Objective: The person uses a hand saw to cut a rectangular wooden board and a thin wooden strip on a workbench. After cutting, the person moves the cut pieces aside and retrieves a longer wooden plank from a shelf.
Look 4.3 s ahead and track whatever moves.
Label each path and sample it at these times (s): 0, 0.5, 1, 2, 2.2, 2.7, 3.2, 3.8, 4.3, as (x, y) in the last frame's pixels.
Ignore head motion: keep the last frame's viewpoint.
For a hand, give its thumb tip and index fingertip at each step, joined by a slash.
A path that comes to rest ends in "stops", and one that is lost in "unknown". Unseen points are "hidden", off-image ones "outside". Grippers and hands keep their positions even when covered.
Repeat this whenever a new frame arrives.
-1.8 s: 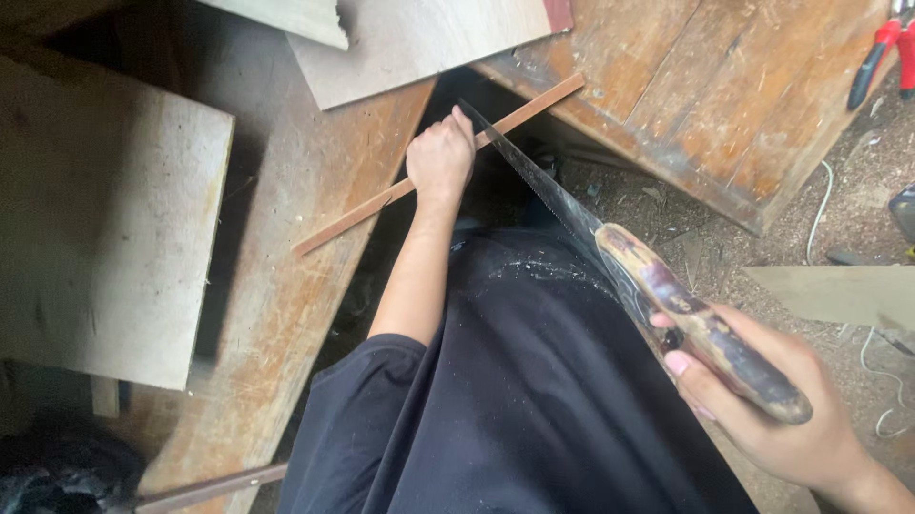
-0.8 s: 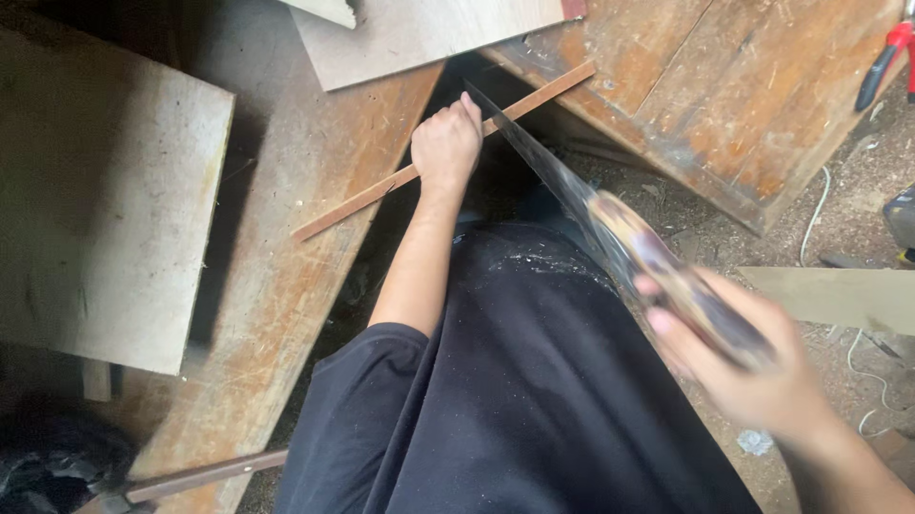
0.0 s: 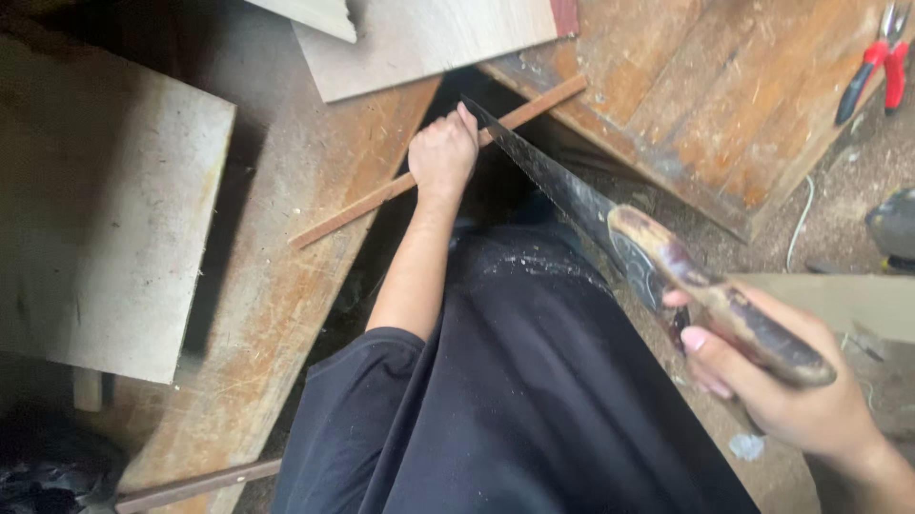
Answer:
hand saw with wooden handle: (615, 231) (497, 128) (602, 227) (592, 219) (573, 208) (517, 153) (573, 218) (562, 210) (489, 136)
right hand: (692, 358)/(674, 314) (522, 197)/(519, 181) (673, 348)/(661, 308) (662, 335)/(645, 294) (632, 310)/(614, 275) (544, 230)/(535, 212) (626, 316)/(612, 281) (617, 307)/(601, 275) (512, 193)/(505, 181)

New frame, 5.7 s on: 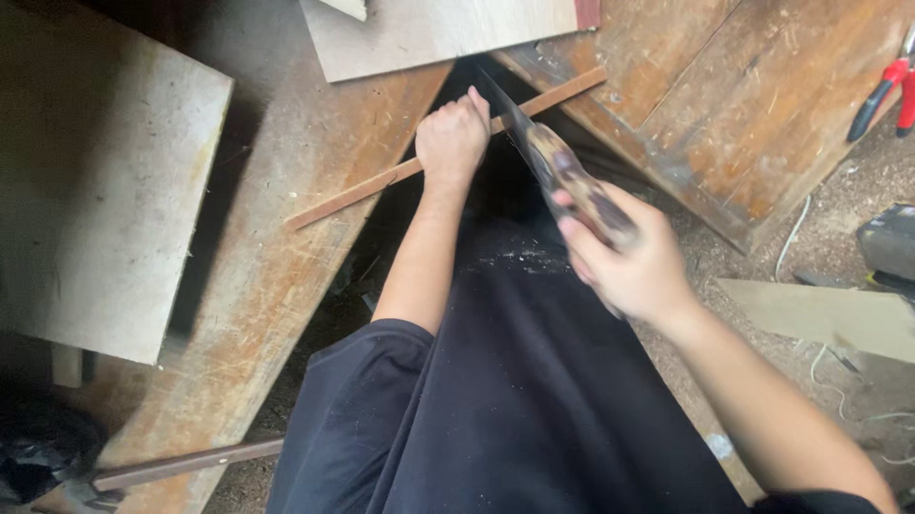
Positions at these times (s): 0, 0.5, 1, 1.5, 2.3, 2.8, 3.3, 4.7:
hand saw with wooden handle: (543, 154) (579, 194) (567, 181) (524, 138) (570, 177) (568, 190) (522, 143) (571, 203)
right hand: (560, 225)/(553, 201) (617, 294)/(604, 260) (605, 272)/(594, 243) (537, 206)/(531, 187) (594, 260)/(584, 240) (606, 285)/(597, 258) (535, 222)/(531, 201) (611, 308)/(599, 271)

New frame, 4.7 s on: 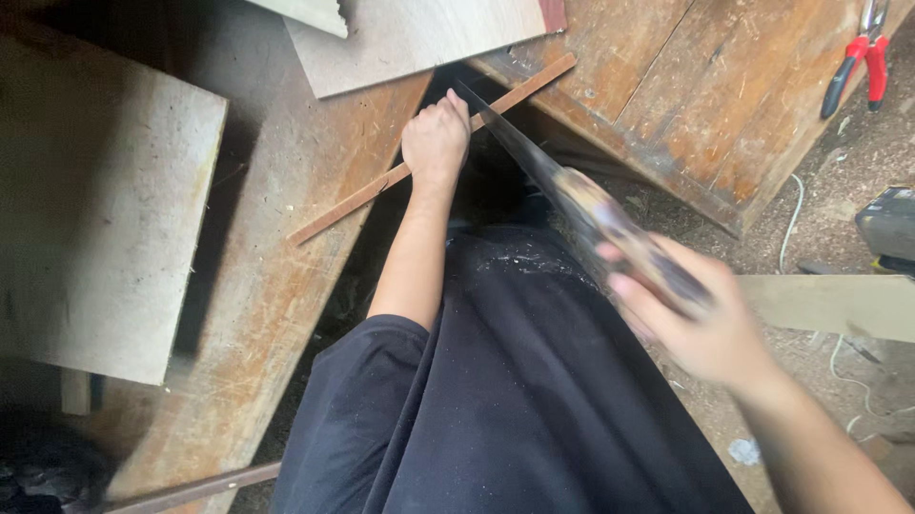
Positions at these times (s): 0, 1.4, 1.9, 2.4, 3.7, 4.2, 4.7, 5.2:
hand saw with wooden handle: (565, 188) (565, 201) (578, 211) (584, 218) (553, 214) (577, 216) (538, 178) (525, 157)
thin wooden strip: (416, 163) (413, 158) (411, 170) (412, 159) (409, 163) (405, 164) (411, 166) (371, 174)
right hand: (611, 289)/(597, 254) (627, 305)/(611, 269) (630, 327)/(615, 289) (640, 337)/(626, 298) (604, 330)/(591, 294) (635, 326)/(618, 291) (581, 269)/(571, 246) (551, 232)/(544, 217)

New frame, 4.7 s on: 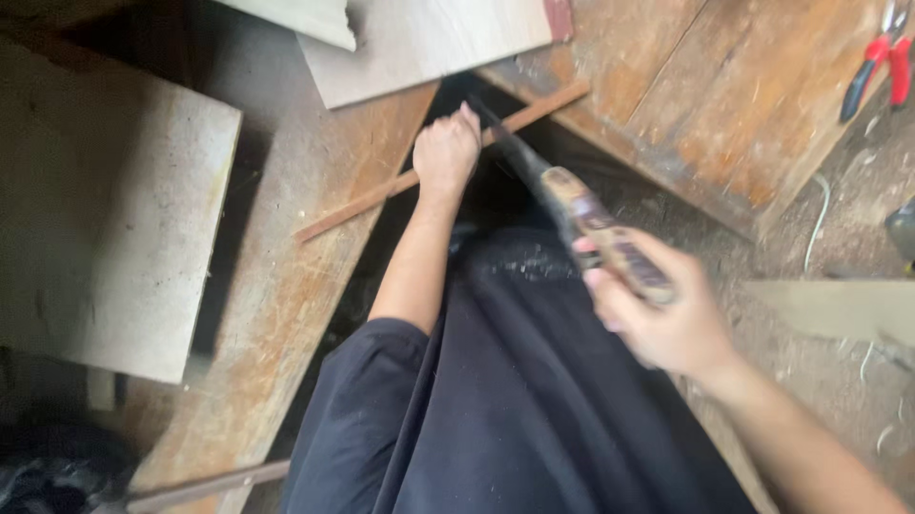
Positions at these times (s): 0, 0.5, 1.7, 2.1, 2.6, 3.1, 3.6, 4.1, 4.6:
hand saw with wooden handle: (552, 183) (536, 161) (643, 167) (787, 113) outside outside outside stops
thin wooden strip: (425, 173) (385, 183) (419, 151) (427, 136) (457, 76) (488, 17) (506, 14) (484, 17) (472, 3)
left hand: (464, 101)/(458, 131) (468, 104)/(462, 134) (473, 53)/(467, 108) (468, 30)/(469, 95) (571, 40)/(533, 70) (605, 77)/(559, 62) (620, 79)/(586, 49) (541, 50)/(550, 22) (451, 15)/outside
right hand: (600, 273)/(588, 251) (567, 235)/(560, 221) (729, 282)/(710, 240) (777, 246)/(775, 206) (681, 88)/(676, 67) (657, 66)/(641, 52) (596, 32)/(581, 26) (569, 62)/(548, 30) (555, 21)/outside

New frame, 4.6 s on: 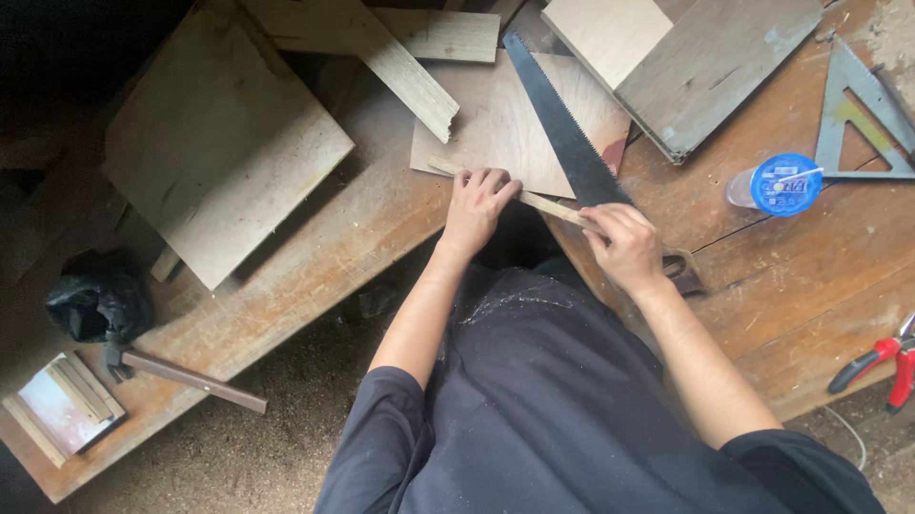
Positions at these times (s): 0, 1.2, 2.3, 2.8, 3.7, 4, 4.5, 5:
hand saw with wooden handle: (586, 168) (657, 192) (653, 172) stops
right hand: (585, 229)/(584, 213) (669, 254)/(696, 251) (590, 199)/(594, 195) (596, 201)/(595, 192) (597, 209)/(593, 194) (604, 206)/(595, 195) (601, 203)/(604, 191) (604, 206)/(606, 190)

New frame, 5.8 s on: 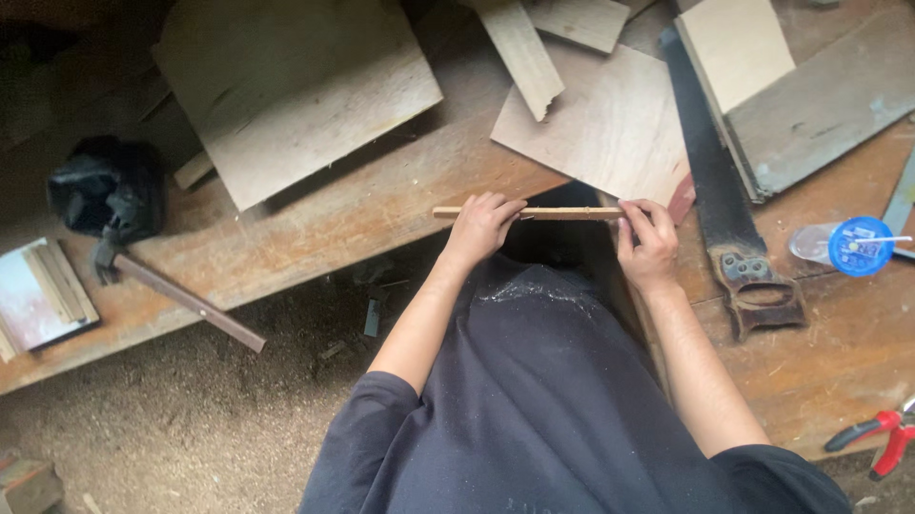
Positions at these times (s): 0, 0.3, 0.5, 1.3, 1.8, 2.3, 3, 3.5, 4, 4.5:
thin wooden strip: (532, 213) (497, 214) (481, 210) (445, 203) (455, 191) stops
long pale plank with broken end: (509, 31) (509, 31) (509, 31) (509, 31) (509, 31) (509, 31) (509, 31) (509, 31) outside (534, 3)
short flat wooden slat: hidden hidden hidden hidden hidden (441, 20) (443, 61) (462, 54) (481, 65) (485, 75)
left hand: (516, 216)/(522, 203) (467, 227)/(470, 210) (438, 223)/(439, 206) (400, 193)/(400, 179) (442, 111)/(446, 95) (423, 96)/(424, 89) (407, 98)/(412, 87) (466, 105)/(428, 52) (477, 114)/(449, 101) (469, 133)/(449, 115)
right hand: (624, 217)/(624, 200) (565, 221)/(564, 201) (531, 217)/(532, 189) (472, 205)/(474, 184) (482, 124)/(476, 104) (473, 78)/(467, 47) (463, 52)/(442, 41) (476, 77)/(446, 48) (564, 41)/outside (586, 62)/(599, 6)

